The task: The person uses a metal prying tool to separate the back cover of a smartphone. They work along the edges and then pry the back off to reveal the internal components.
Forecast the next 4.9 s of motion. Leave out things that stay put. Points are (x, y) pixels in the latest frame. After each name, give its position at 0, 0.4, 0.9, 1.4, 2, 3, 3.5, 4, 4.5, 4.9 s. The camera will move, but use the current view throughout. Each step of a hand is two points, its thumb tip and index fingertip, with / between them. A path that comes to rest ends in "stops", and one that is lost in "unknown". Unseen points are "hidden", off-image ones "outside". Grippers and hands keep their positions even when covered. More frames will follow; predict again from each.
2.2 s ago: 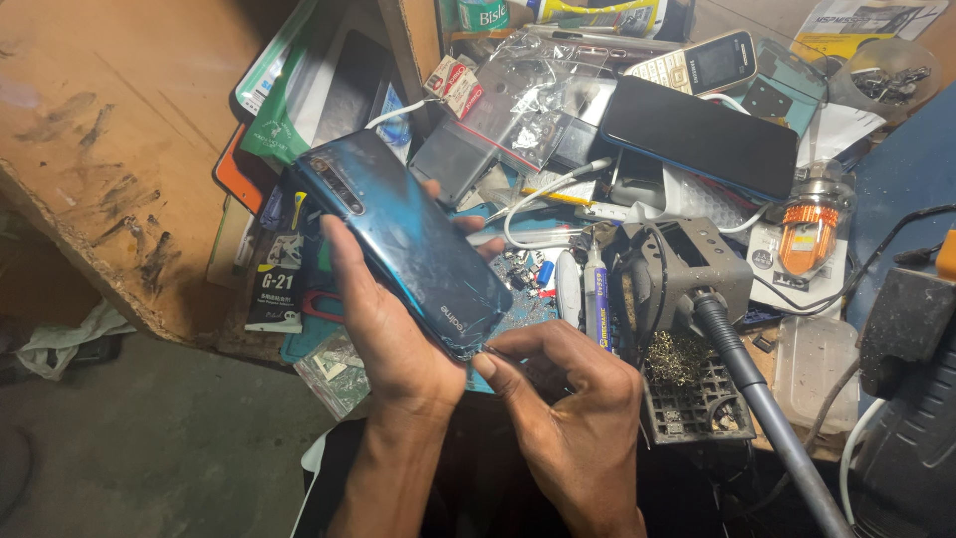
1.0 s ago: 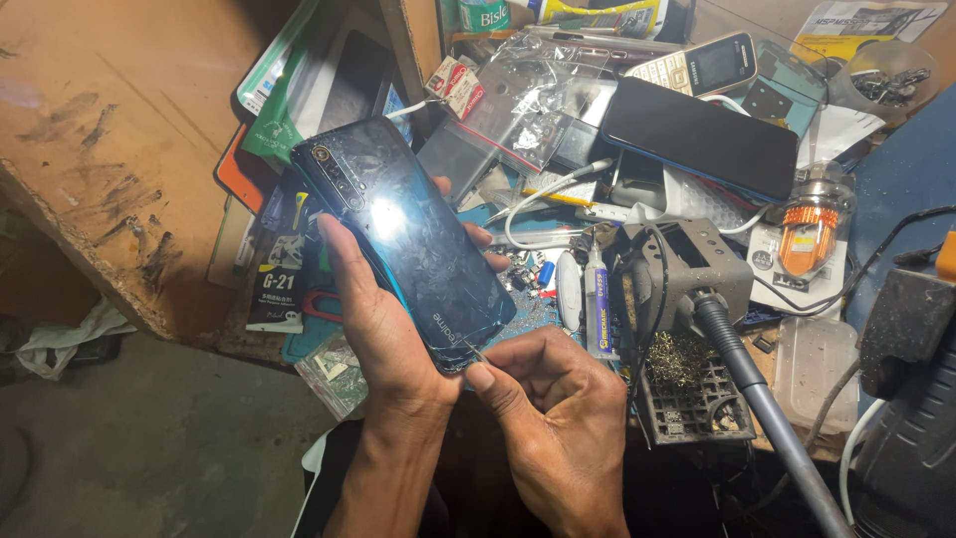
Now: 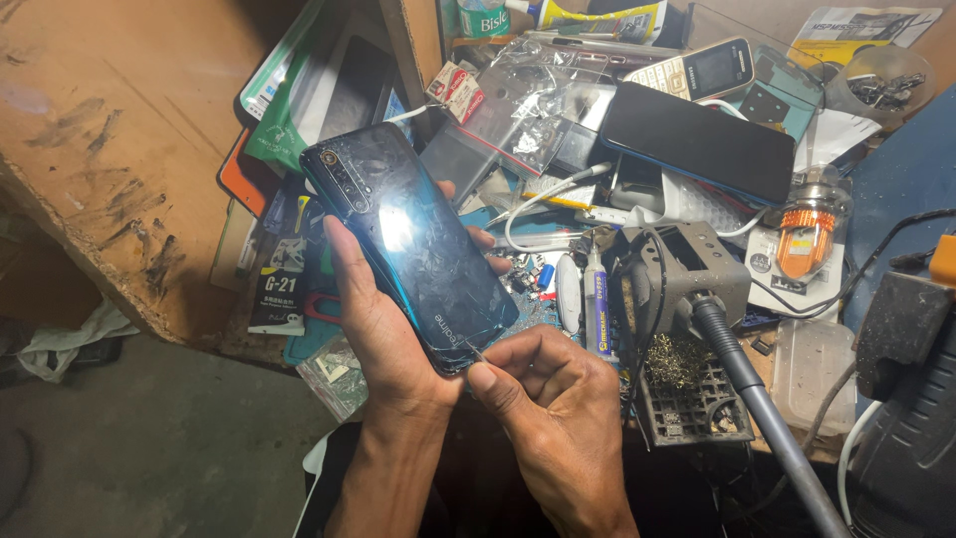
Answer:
blue Realme smartphone with cracked back: (408, 247) (409, 247) (408, 246) (409, 247) (397, 248) (410, 241) (418, 244) (421, 250) (403, 268) (419, 271)
thin metal prying tweezers: (505, 375) (506, 375) (505, 373) (506, 373) (514, 374) (542, 368) (549, 367) (541, 367) (519, 381) (540, 373)
left hand: (316, 224)/(439, 190) (316, 227)/(438, 188) (317, 233)/(430, 191) (317, 226)/(430, 188) (308, 215)/(413, 187) (323, 212)/(446, 189) (328, 212)/(452, 194) (337, 202)/(448, 187) (300, 199)/(363, 130) (337, 205)/(435, 173)
right hand: (472, 367)/(483, 367) (472, 364)/(482, 369) (471, 365)/(483, 367) (472, 366)/(481, 368) (483, 364)/(496, 358) (512, 345)/(525, 349) (520, 338)/(533, 345) (506, 348)/(523, 343) (493, 378)/(489, 359) (510, 367)/(500, 340)

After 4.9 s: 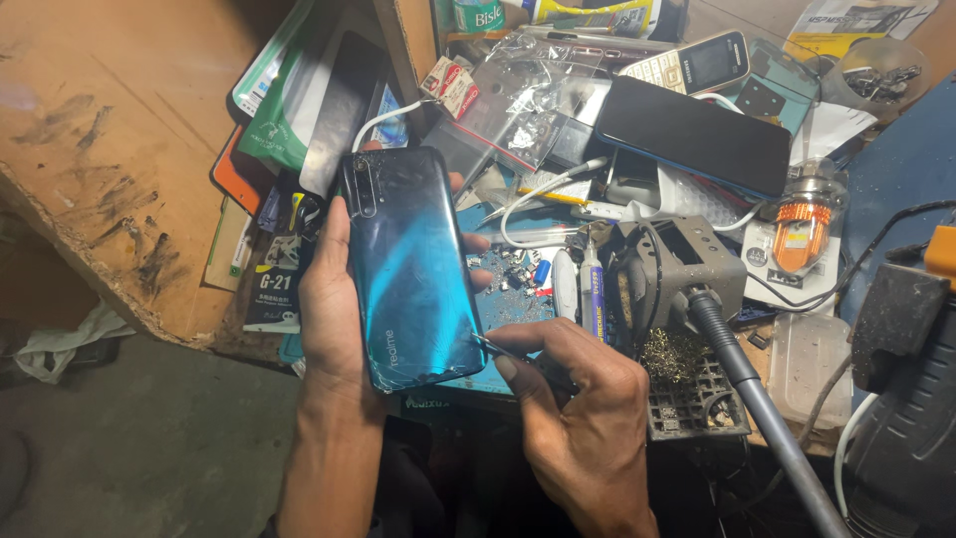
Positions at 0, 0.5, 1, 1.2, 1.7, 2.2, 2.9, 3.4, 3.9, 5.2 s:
blue Realme smartphone with cracked back: (412, 266) (422, 272) (421, 274) (423, 276) (423, 275) (429, 273) (453, 289) (455, 293) (420, 315) (434, 328)
thin metal prying tweezers: (535, 368) (540, 367) (531, 365) (529, 368) (531, 373) (536, 374) (550, 357) (553, 358) (522, 370) (530, 358)
left hand: (329, 200)/(428, 167) (343, 198)/(439, 173) (345, 198)/(439, 177) (352, 203)/(444, 182) (350, 200)/(447, 178) (352, 198)/(448, 177) (388, 209)/(484, 188) (391, 207)/(494, 194) (363, 210)/(431, 191) (376, 226)/(460, 215)
right hand: (505, 362)/(495, 335) (502, 357)/(495, 338) (500, 355)/(492, 328) (504, 364)/(487, 336) (504, 361)/(487, 327) (507, 357)/(492, 322) (523, 334)/(515, 308) (524, 341)/(521, 302) (494, 360)/(482, 315) (502, 341)/(492, 309)

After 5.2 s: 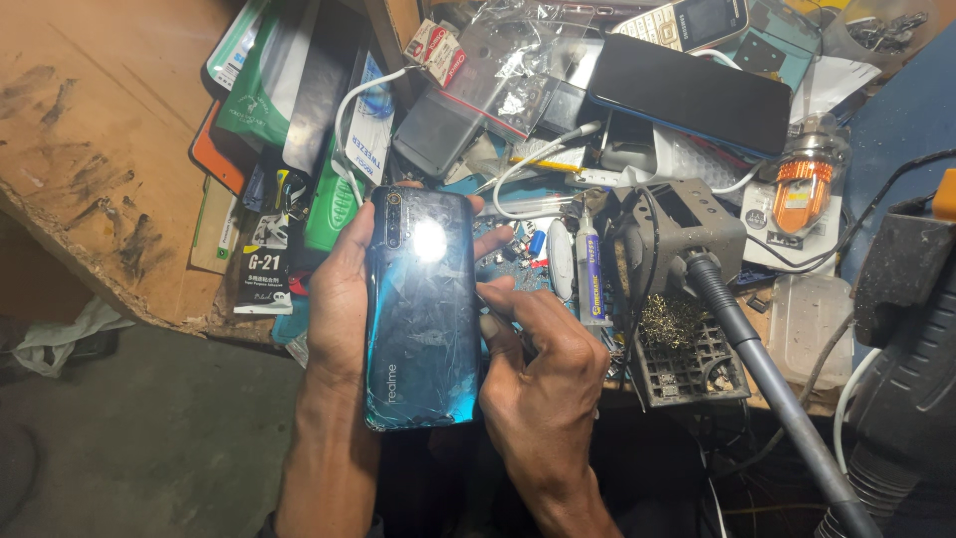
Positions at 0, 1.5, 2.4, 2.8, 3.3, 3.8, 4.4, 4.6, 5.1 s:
blue Realme smartphone with cracked back: (423, 308) (430, 314) (436, 331) (436, 332) (445, 343) (441, 350) (433, 364) (423, 364) (423, 345)
thin metal prying tweezers: (521, 335) (532, 326) (535, 318) (537, 319) (540, 313) (537, 315) (535, 312) (531, 313) (560, 302)
left hand: (359, 204)/(446, 191) (372, 204)/(443, 191) (385, 217)/(457, 202) (388, 220)/(458, 208) (395, 228)/(466, 217) (387, 238)/(457, 221) (382, 247)/(453, 230) (373, 248)/(438, 229) (352, 244)/(411, 208)
right hand: (493, 319)/(481, 286) (496, 305)/(495, 293) (497, 294)/(488, 291) (497, 293)/(487, 293) (505, 282)/(498, 295) (500, 281)/(490, 295) (501, 278)/(492, 290) (499, 283)/(490, 288) (536, 265)/(513, 270)

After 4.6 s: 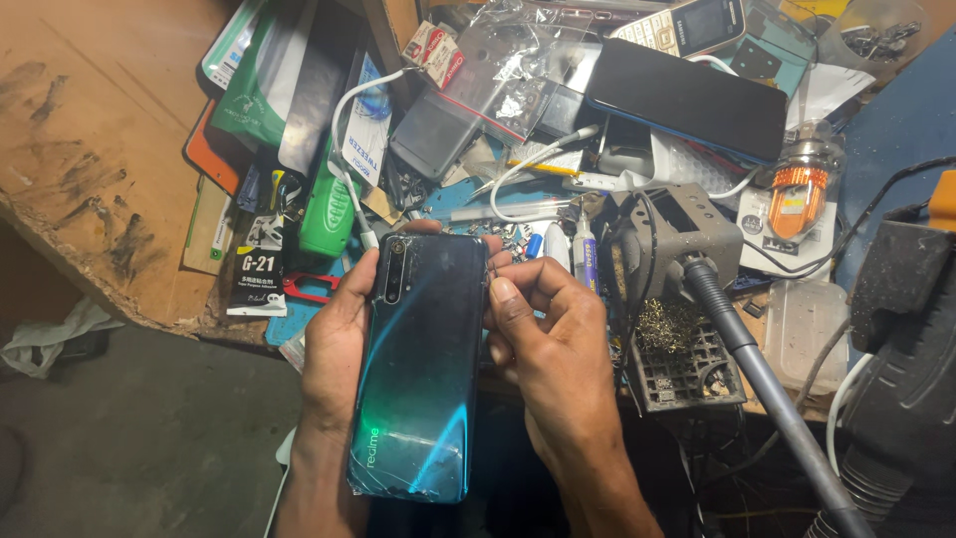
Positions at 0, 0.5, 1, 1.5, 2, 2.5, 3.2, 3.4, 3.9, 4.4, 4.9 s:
blue Realme smartphone with cracked back: (420, 365) (420, 346) (395, 298) (407, 296) (424, 306) (428, 311) (425, 315) (420, 319) (412, 341) (418, 344) (419, 352)
thin metal prying tweezers: (529, 314) (557, 304) (521, 332) (533, 330) (531, 321) (530, 333) (528, 332) (531, 331) (553, 320) stops
left hand: (370, 248)/(436, 230) (350, 244)/(409, 208) (290, 221)/(355, 172) (314, 215)/(378, 162) (327, 215)/(389, 175) (336, 214)/(401, 173) (342, 216)/(413, 173) (333, 213)/(410, 176) (340, 224)/(412, 197) (354, 228)/(428, 200) (364, 232)/(441, 218)
right hand: (496, 285)/(487, 289) (534, 267)/(511, 272) (486, 314)/(470, 297) (487, 304)/(481, 316) (486, 295)/(485, 330) (498, 289)/(501, 333) (500, 294)/(504, 335) (524, 284)/(490, 294) (511, 291)/(514, 276) (502, 295)/(497, 277) (497, 304)/(496, 294)

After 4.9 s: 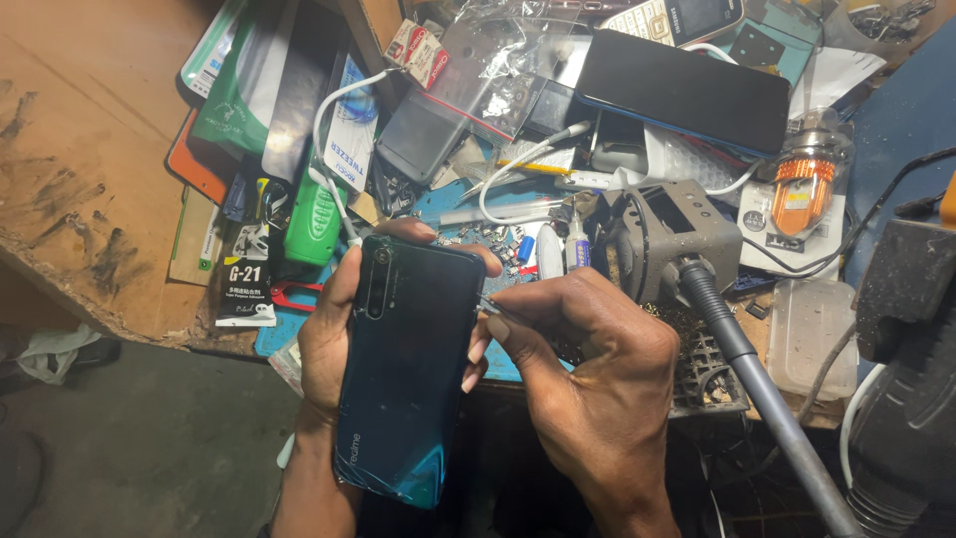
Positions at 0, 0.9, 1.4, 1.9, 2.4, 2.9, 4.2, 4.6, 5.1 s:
blue Realme smartphone with cracked back: (408, 369) (420, 373) (420, 377) (423, 378) (424, 377) (411, 342) (411, 335) (409, 322) (371, 304)
thin metal prying tweezers: (538, 332) (548, 342) (550, 333) (552, 327) (560, 322) (539, 319) (520, 321) (531, 311) (508, 330)
left hand: (348, 247)/(427, 229) (365, 253)/(450, 240) (372, 254)/(456, 247) (381, 254)/(463, 247) (375, 250)/(465, 235) (328, 233)/(405, 198) (324, 232)/(414, 185) (319, 272)/(373, 182) (231, 246)/(311, 173)
right hand: (487, 318)/(485, 307) (503, 305)/(512, 297) (512, 302)/(527, 299) (514, 296)/(542, 295) (525, 290)/(564, 298) (507, 293)/(530, 296) (485, 309)/(496, 304) (507, 302)/(511, 285) (481, 317)/(484, 308)

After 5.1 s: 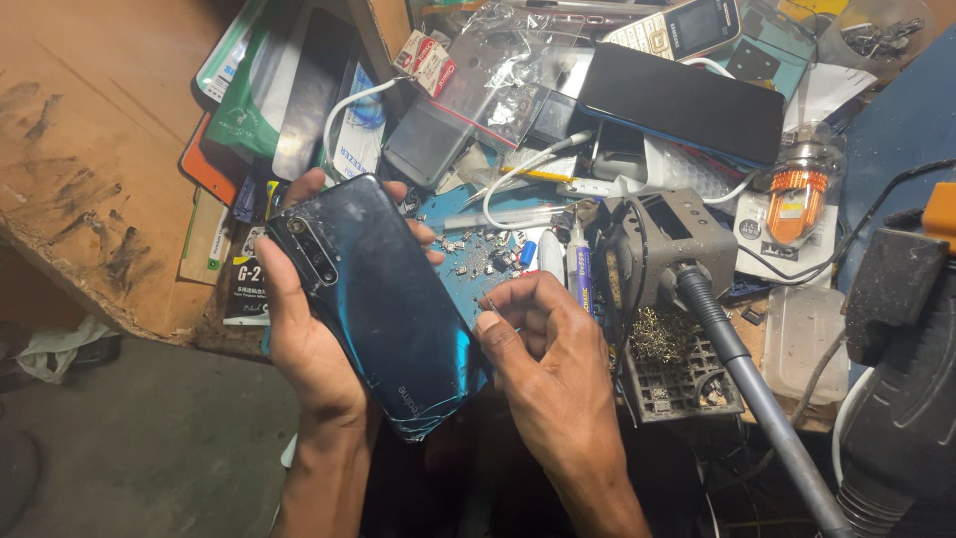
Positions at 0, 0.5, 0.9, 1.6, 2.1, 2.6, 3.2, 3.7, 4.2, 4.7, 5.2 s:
blue Realme smartphone with cracked back: (379, 303) (387, 315) (366, 302) (372, 292) (342, 277) (341, 270) (341, 265) (327, 255) (329, 245) (342, 254) (368, 246)
thin metal prying tweezers: (511, 332) (504, 365) (517, 367) (525, 365) (535, 330) (525, 351) (520, 357) (521, 359) (524, 353) (529, 349) (534, 340)
left hand: (247, 244)/(324, 176) (277, 231)/(380, 191) (236, 251)/(311, 189) (224, 241)/(325, 187) (189, 260)/(258, 184) (190, 258)/(259, 183) (189, 254)/(253, 175) (176, 263)/(231, 172) (236, 297)/(207, 189) (271, 282)/(216, 210) (271, 295)/(234, 193)
right hand: (484, 319)/(487, 310) (478, 328)/(460, 340) (486, 333)/(458, 314) (519, 298)/(486, 290) (491, 312)/(486, 289) (480, 340)/(483, 327) (477, 347)/(480, 333) (480, 343)/(485, 323) (478, 334)/(504, 313) (491, 323)/(512, 327) (504, 322)/(518, 322)

